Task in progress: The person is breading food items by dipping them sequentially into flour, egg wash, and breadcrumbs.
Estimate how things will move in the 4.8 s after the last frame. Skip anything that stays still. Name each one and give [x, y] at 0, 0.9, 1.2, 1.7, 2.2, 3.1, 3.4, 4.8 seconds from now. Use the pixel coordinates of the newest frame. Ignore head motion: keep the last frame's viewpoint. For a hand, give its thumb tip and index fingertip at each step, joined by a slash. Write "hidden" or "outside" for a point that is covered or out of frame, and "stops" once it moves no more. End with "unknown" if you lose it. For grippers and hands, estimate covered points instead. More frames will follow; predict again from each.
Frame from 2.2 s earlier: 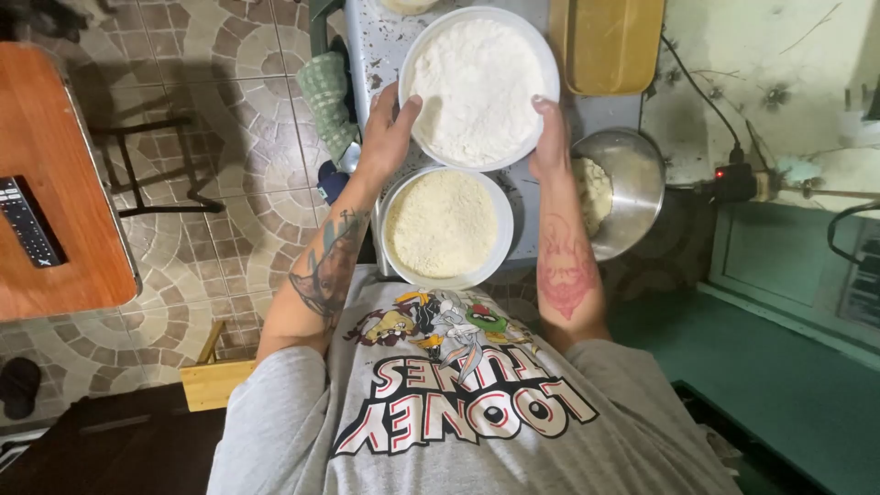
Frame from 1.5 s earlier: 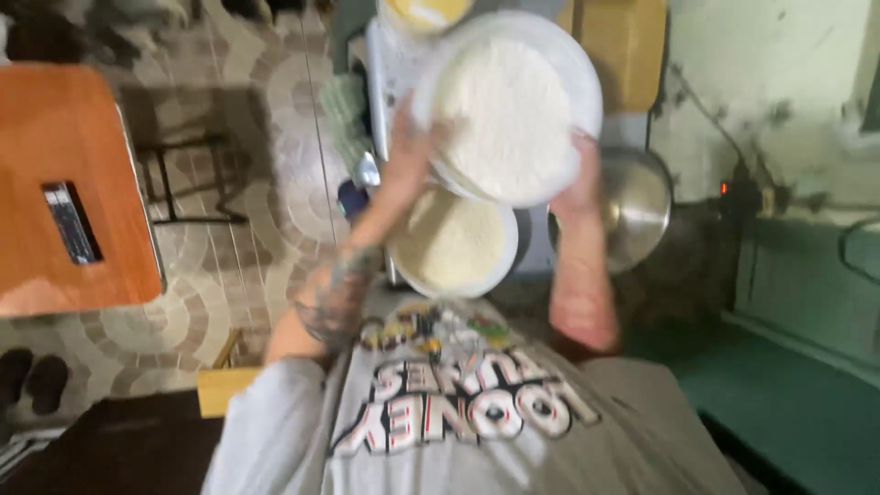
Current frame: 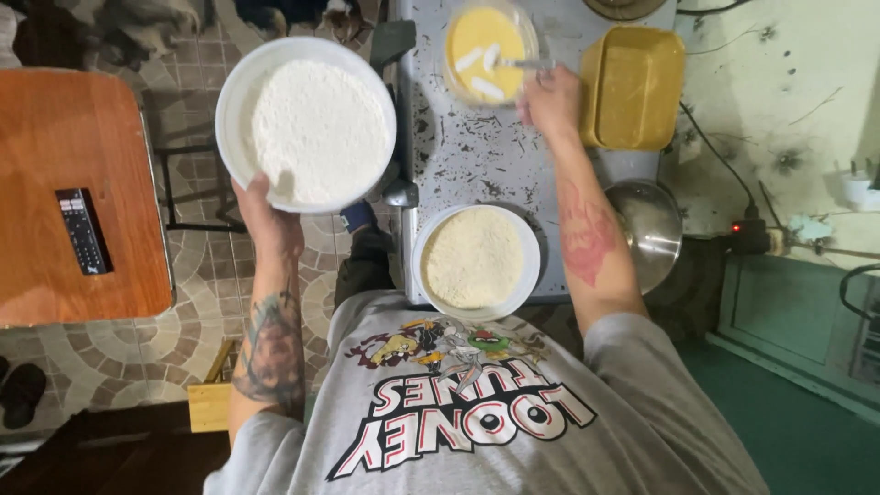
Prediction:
large white bowl of flour: [307, 125] [458, 60] [450, 53] stops
clear tub of egg wash: [490, 54] [523, 154] stops
metal fork: [520, 63] [559, 157] stops
pale cheese stick: [469, 59] [502, 161] stops
pale cheese stick: [491, 58] [523, 153] stops
pale cheese stick: [487, 89] [519, 181] stops
left hand: [267, 177]/[246, 142] [414, 58]/[383, 45] [373, 117]/[349, 91] [304, 317]/[302, 318] [286, 320]/[278, 315] [289, 319]/[279, 315] stops
right hand: [534, 85]/[528, 74] [564, 171]/[570, 148] [582, 129]/[600, 106] [453, 91]/[464, 66] [459, 53]/[444, 30] [446, 22]/[435, 2] [454, 41]/[429, 35] [480, 18]/outside

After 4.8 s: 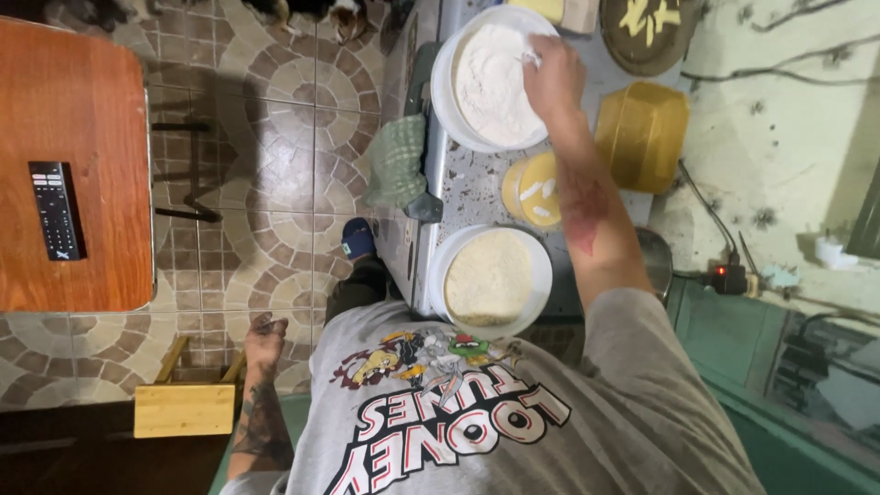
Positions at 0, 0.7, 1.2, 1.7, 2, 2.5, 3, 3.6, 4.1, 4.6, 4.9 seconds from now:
left hand: [285, 318]/[275, 313] [286, 315]/[274, 310] [291, 305]/[276, 297] [439, 273]/[442, 243] [465, 262]/[466, 242] [462, 258]/[456, 238] [461, 268]/[455, 249] [464, 268]/[460, 250] [473, 269]/[463, 253] [471, 270]/[465, 252] [466, 271]/[455, 249]
right hand: [529, 58]/[530, 35] [515, 82]/[515, 65] [564, 52]/[566, 42] [514, 276]/[516, 248] [452, 294]/[457, 258] [490, 310]/[502, 248] [471, 313]/[469, 265] [490, 293]/[497, 250] [500, 280]/[499, 275] [560, 243]/[566, 239] [596, 202]/[598, 197]

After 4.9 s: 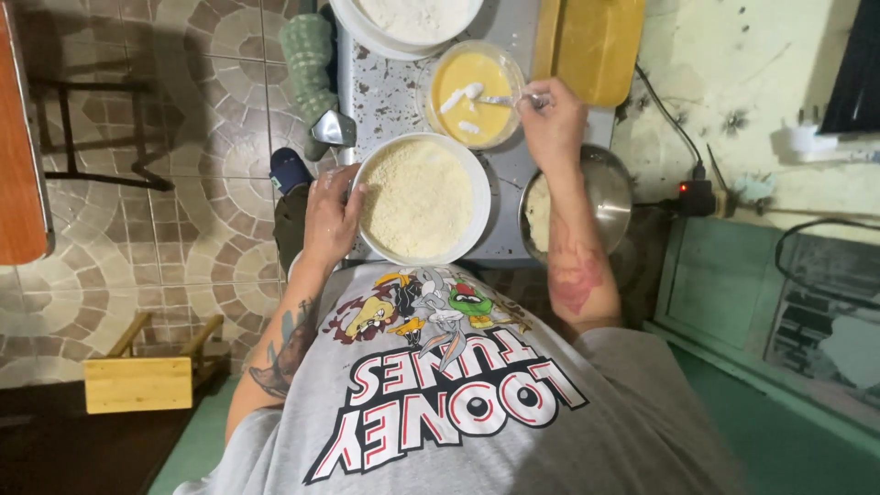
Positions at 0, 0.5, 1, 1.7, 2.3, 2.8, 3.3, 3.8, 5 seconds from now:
metal fork: [512, 100] [530, 98] [531, 100] [539, 100] [536, 103] [531, 107] [521, 103] [520, 91] [528, 98]
pale cheese stick: [452, 100] [452, 100] [452, 100] hidden hidden hidden [458, 124] hidden hidden
pale cheese stick: [474, 91] [484, 75] hidden hidden hidden hidden hidden hidden hidden
right hand: [524, 99]/[525, 91] [569, 99]/[559, 87] [571, 111]/[562, 101] [575, 94]/[566, 91] [579, 97]/[571, 95] [568, 96]/[557, 93] [558, 84]/[544, 89] [549, 75]/[537, 77] [559, 81]/[545, 84]

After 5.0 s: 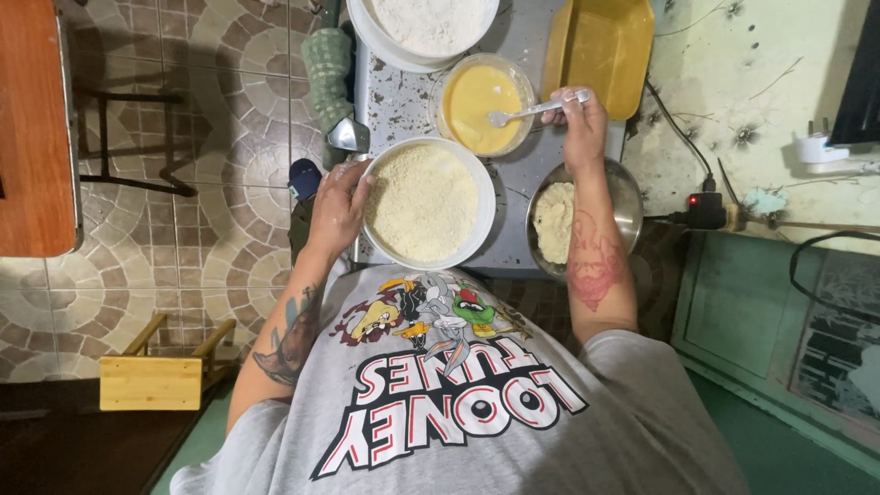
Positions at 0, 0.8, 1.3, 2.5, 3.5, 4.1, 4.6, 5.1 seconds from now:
metal fork: [538, 109] [522, 100] [525, 108] [523, 108] [524, 99] [521, 93] [525, 102] [524, 101]
right hand: [568, 92]/[554, 95] [559, 85]/[550, 86] [553, 90]/[540, 93] [549, 97]/[536, 96] [549, 102]/[537, 95] [548, 80]/[536, 82] [562, 87]/[548, 88] [557, 85]/[547, 86]

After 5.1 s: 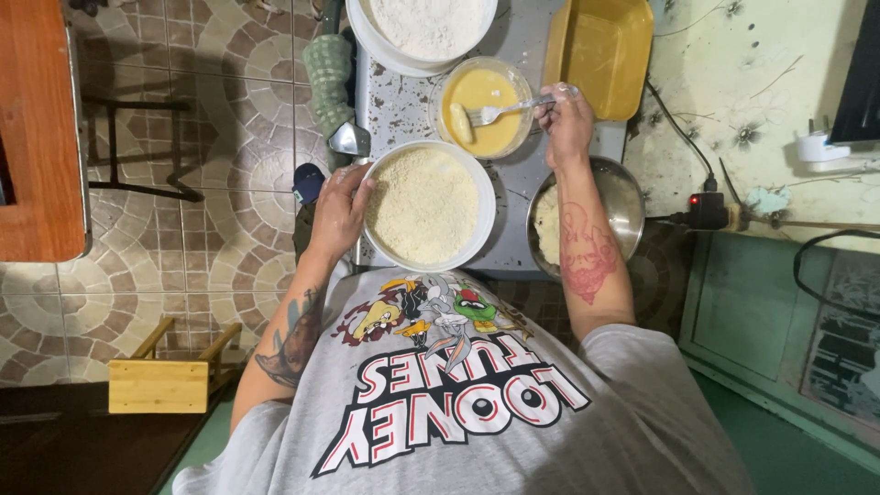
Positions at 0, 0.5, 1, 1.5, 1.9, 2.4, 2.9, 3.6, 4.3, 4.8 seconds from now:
metal fork: [523, 104] [510, 149] [521, 107] stops
pale cheese stick: [462, 124] [456, 168] [419, 214] [419, 214] hidden hidden hidden hidden [435, 190] [398, 188]
left hand: [370, 180]/[374, 165] [370, 181]/[373, 168] [367, 179]/[371, 168] [371, 178]/[372, 165] [368, 176]/[371, 161] [367, 177]/[371, 160] [366, 173]/[370, 158] [365, 176]/[366, 156] [407, 153]/[417, 149] [400, 147]/[449, 167]
right hand: [555, 88]/[545, 90] [558, 129]/[538, 135] [566, 100]/[554, 99] [419, 258]/[420, 186] [432, 221]/[431, 187] [404, 236]/[400, 196] [401, 248]/[441, 214] [405, 213]/[416, 177] [459, 172]/[446, 162] [389, 221]/[413, 163]

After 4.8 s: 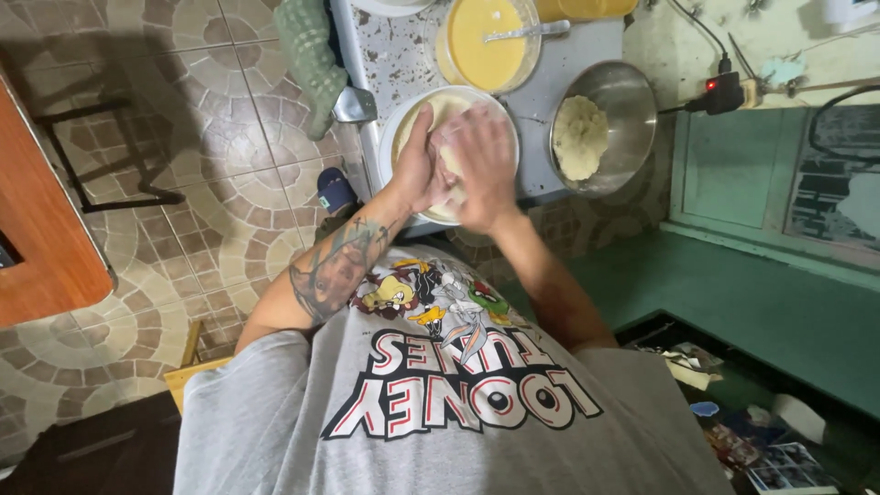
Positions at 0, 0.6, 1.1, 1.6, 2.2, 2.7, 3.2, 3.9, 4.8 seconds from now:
yellow rectangular tray: [586, 8] [586, 8] [586, 8] [586, 8] [586, 8] [586, 8] outside outside outside
pale cheese stick: [451, 159] [442, 151] [445, 166] [484, 149] outside outside outside outside outside
left hand: [427, 111]/[478, 119] [412, 95]/[471, 101] [427, 95]/[470, 110] [442, 110]/[449, 99] [444, 180]/[434, 158] [427, 165]/[404, 148] [436, 157]/[410, 139] [404, 174]/[385, 155] [406, 171]/[386, 151]
right hand: [436, 190]/[444, 125] [447, 172]/[467, 101] [439, 190]/[440, 137] [457, 166]/[468, 132] outside outside outside outside outside

